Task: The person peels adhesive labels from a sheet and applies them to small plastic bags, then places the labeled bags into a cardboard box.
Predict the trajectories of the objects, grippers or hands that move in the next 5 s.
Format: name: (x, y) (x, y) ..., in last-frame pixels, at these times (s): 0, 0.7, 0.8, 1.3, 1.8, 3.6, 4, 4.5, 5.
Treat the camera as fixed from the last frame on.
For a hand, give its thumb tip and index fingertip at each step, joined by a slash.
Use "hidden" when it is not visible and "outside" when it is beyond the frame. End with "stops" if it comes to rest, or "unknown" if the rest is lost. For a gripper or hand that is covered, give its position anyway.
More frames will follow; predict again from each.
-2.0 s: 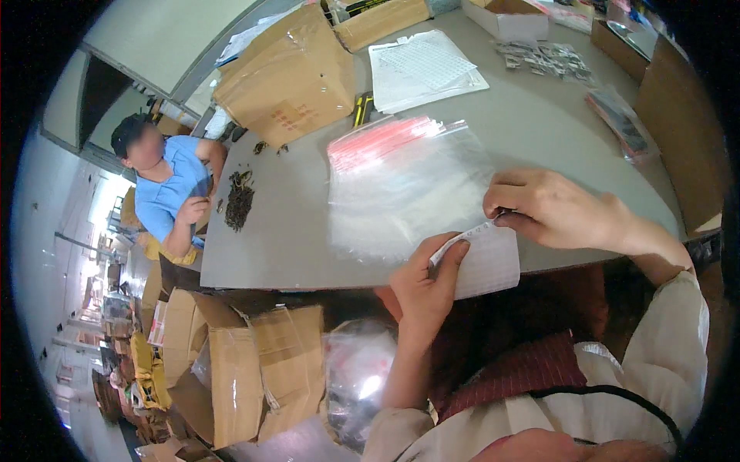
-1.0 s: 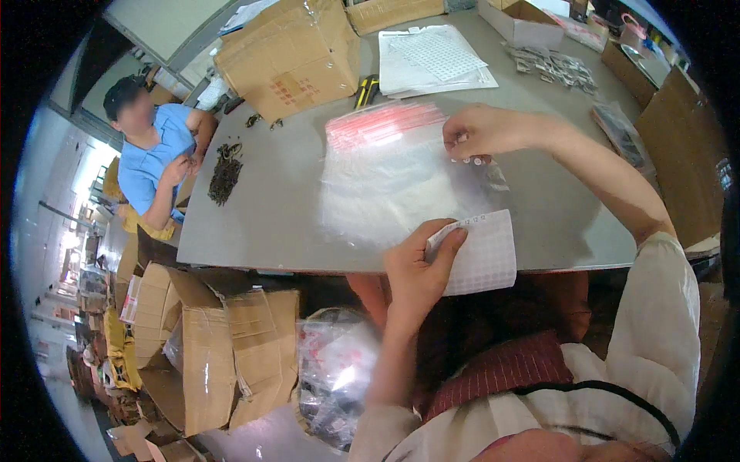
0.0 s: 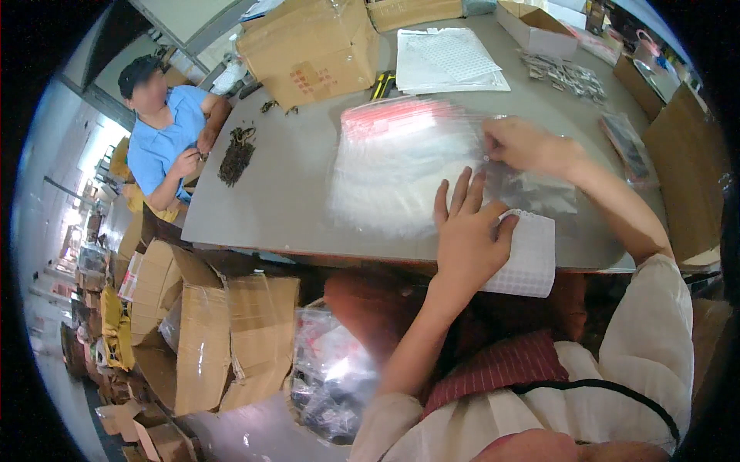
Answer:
white sheet of round adhesive labels: (521, 255) (535, 266) (534, 265) (533, 260) (525, 249) (528, 244) (525, 241) (531, 248) (521, 237)
left hand: (511, 219)/(504, 207) (527, 233)/(519, 222) (523, 230)/(515, 220) (518, 228)/(511, 218) (506, 216)/(499, 209) (499, 213)/(495, 206) (497, 210)/(489, 204) (511, 217)/(503, 209) (493, 208)/(485, 195)
right hand: (497, 155)/(499, 143) (471, 164)/(453, 148) (478, 159)/(470, 130) (545, 158)/(536, 120) (528, 212)/(526, 198) (528, 151)/(532, 141) (515, 144)/(516, 133) (485, 167)/(471, 158) (515, 183)/(502, 153)

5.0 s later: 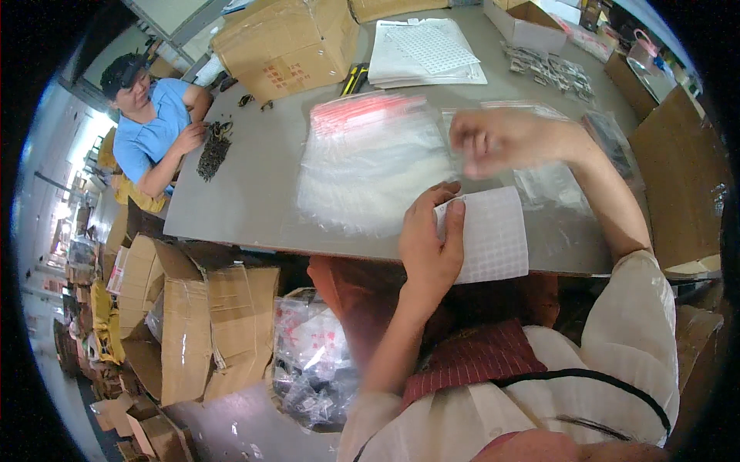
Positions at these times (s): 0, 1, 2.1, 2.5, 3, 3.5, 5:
white sheet of round adhesive labels: (487, 236) (481, 244) (494, 250) (502, 281) (500, 266) (504, 274) (499, 263)
left hand: (457, 206)/(450, 192) (432, 199)/(428, 209) (453, 205)/(447, 202) (488, 230)/(478, 225) (471, 216)/(463, 210) (479, 221)/(471, 218) (466, 219)/(457, 216)
right hand: (482, 180)/(471, 149) (462, 200)/(451, 192) (484, 133)/(484, 133) (454, 155)/(459, 156) (478, 141)/(483, 135) (466, 134)/(462, 133) (490, 124)/(486, 106)

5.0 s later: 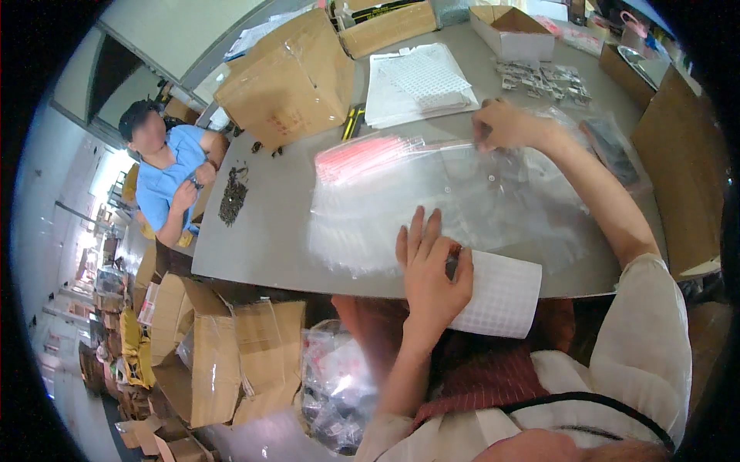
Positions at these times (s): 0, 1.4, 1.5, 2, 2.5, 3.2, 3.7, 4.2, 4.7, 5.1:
white sheet of round adhesive labels: (498, 293) (533, 319) (535, 318) (533, 319) (534, 313) (533, 312) (530, 306) (521, 310) (533, 264) (525, 275)
bunch of clear labeled zip bags: (538, 196) (575, 175) (575, 180) (561, 195) (553, 177) (579, 193) (678, 171) hidden hidden hidden
left hand: (463, 253)/(454, 252) (534, 268)/(526, 260) (535, 269)/(527, 260) (533, 265)/(525, 259) (528, 261)/(519, 256) (524, 263)/(517, 258) (515, 260)/(513, 251) (514, 261)/(513, 251) (496, 226)/(493, 222) (483, 225)/(485, 223)
right hand: (484, 150)/(479, 132) (558, 127)/(554, 123) (576, 163)/(575, 155) (588, 184)/(595, 170) (563, 147)/(556, 120) (564, 156)/(544, 127) (645, 99)/(633, 52) unknown

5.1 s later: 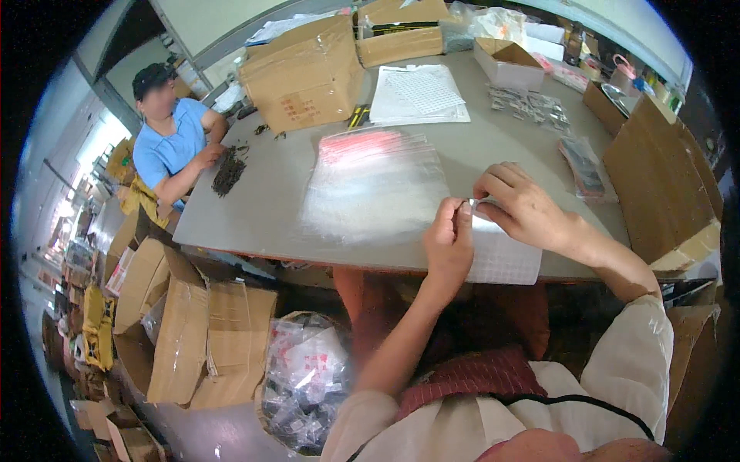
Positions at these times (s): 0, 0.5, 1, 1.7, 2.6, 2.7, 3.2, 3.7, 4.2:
white sheet of round adhesive labels: (502, 249) (467, 260) (461, 259) (452, 253) (456, 230) (457, 228) (465, 232) (465, 240) (464, 244)
clear zip bag: (393, 185) (394, 183) (429, 174) (690, 157) hidden hidden hidden hidden hidden
left hand: (466, 205)/(468, 206) (428, 223)/(427, 216) (420, 226)/(423, 212) (427, 206)/(430, 192) (423, 186)/(422, 189) (424, 188)/(427, 195) (453, 215)/(448, 201) (454, 215)/(441, 212) (456, 214)/(446, 206)
right hand: (487, 209)/(486, 196) (430, 176)/(432, 170) (460, 165)/(466, 135) (701, 145)/(696, 113) (470, 214)/(464, 203) (468, 211)/(462, 201) (476, 198)/(476, 201) (476, 206)/(477, 203) (479, 213)/(480, 205)

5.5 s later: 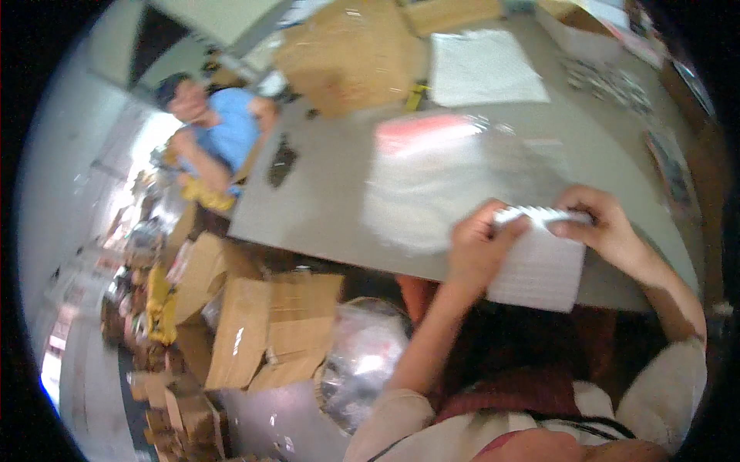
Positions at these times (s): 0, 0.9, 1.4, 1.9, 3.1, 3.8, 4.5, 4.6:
white sheet of round adhesive labels: (538, 260) (542, 258) (541, 264) (539, 264) (555, 282) (554, 280) (551, 265) (550, 267)
clear zip bag: hidden (536, 178) (536, 178) (536, 178) (547, 200) (581, 184) hidden hidden
left hand: (527, 223)/(520, 223) (520, 224)/(514, 216) (522, 227)/(519, 219) (527, 224)/(521, 219) (553, 249)/(549, 232) (550, 248)/(547, 233) (535, 232)/(526, 217) (532, 230)/(523, 215)
right hand: (561, 233)/(562, 220) (564, 222)/(568, 221) (576, 220)/(576, 210) (579, 225)/(572, 220) (531, 179)/(534, 166) (492, 167)/(478, 148) (570, 181)/(556, 149) (560, 204)/(552, 186)

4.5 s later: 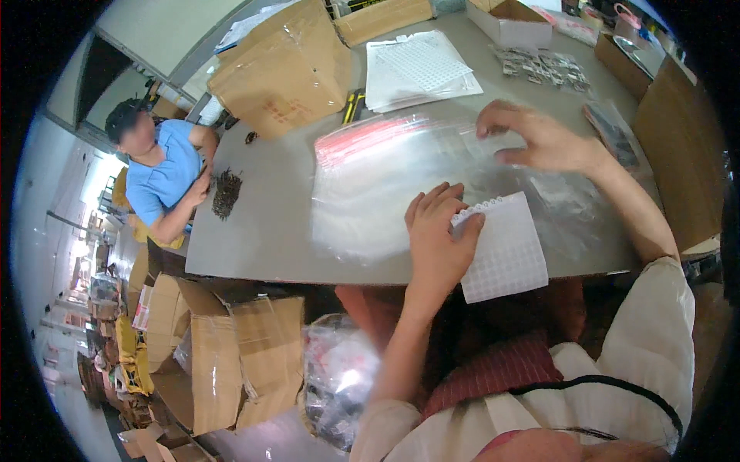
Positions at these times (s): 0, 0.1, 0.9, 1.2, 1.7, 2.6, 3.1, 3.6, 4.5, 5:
left hand: (479, 220)/(467, 208) (476, 219)/(464, 206) (472, 219)/(462, 201) (477, 219)/(465, 212) (476, 218)/(464, 209) (483, 222)/(469, 211) (475, 219)/(463, 208) (466, 213)/(452, 191) (470, 215)/(460, 195) (466, 212)/(455, 198)
right hand: (506, 164)/(487, 136) (499, 188)/(487, 172) (482, 134)/(482, 131) (443, 165)/(449, 154) (459, 157)/(459, 145) (436, 164)/(423, 154) (508, 148)/(495, 97) (470, 206)/(457, 191) (441, 156)/(447, 153) (485, 136)/(488, 123)

